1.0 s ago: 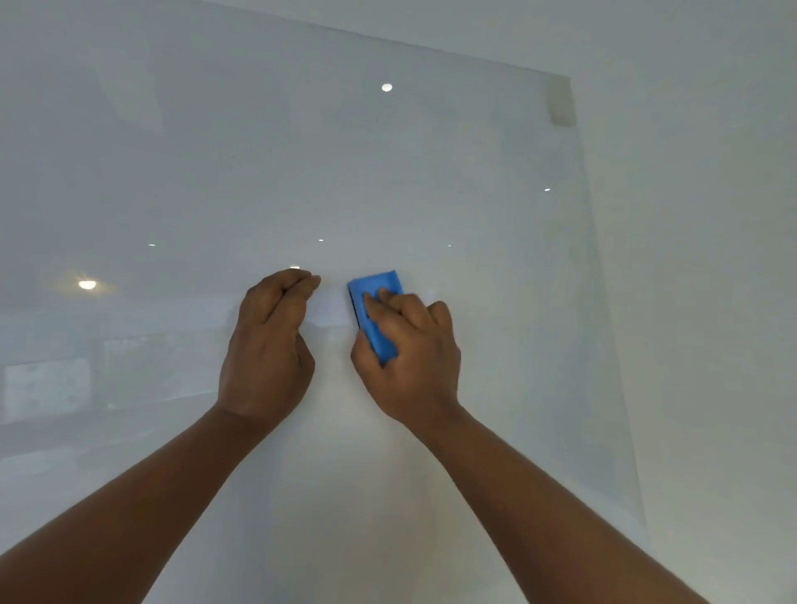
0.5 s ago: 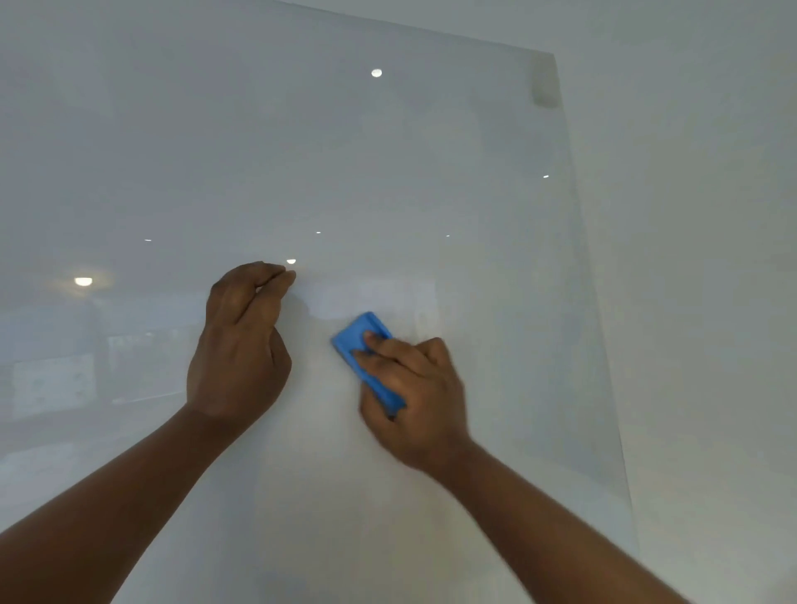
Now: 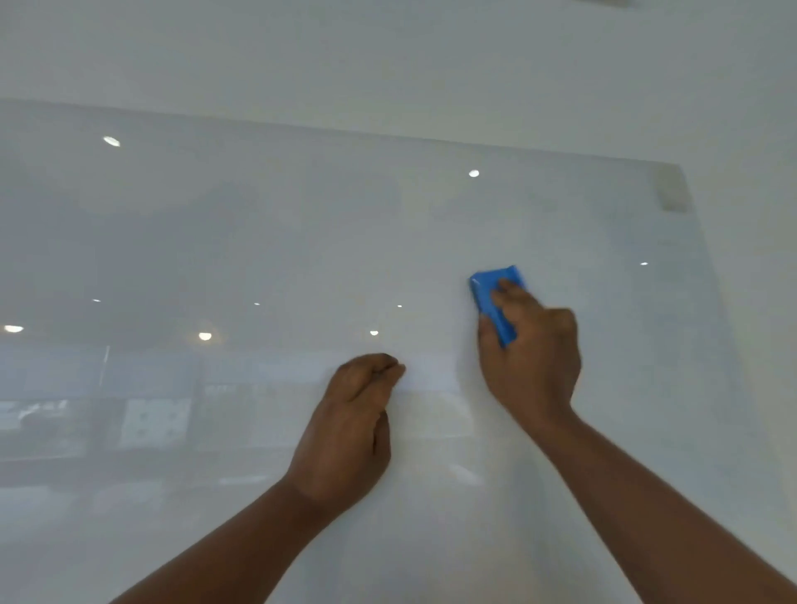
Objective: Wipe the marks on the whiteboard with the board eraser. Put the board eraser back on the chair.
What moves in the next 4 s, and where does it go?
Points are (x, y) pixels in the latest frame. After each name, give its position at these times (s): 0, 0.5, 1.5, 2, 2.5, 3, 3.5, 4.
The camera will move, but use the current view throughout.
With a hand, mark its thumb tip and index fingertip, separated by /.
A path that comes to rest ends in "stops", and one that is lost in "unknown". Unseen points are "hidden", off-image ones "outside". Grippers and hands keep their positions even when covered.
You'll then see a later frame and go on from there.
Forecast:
blue board eraser: (503, 305) (273, 305) (156, 592) (400, 545) (472, 471) outside hidden hidden
left hand: (360, 410)/(391, 366) (230, 404)/(249, 365) (127, 428)/(133, 421) (375, 597)/(401, 495) (431, 495)/(453, 415) outside unknown
right hand: (484, 309)/(496, 279) (258, 331)/(248, 299) outside (393, 585)/(420, 534) (489, 510)/(502, 440) outside unknown

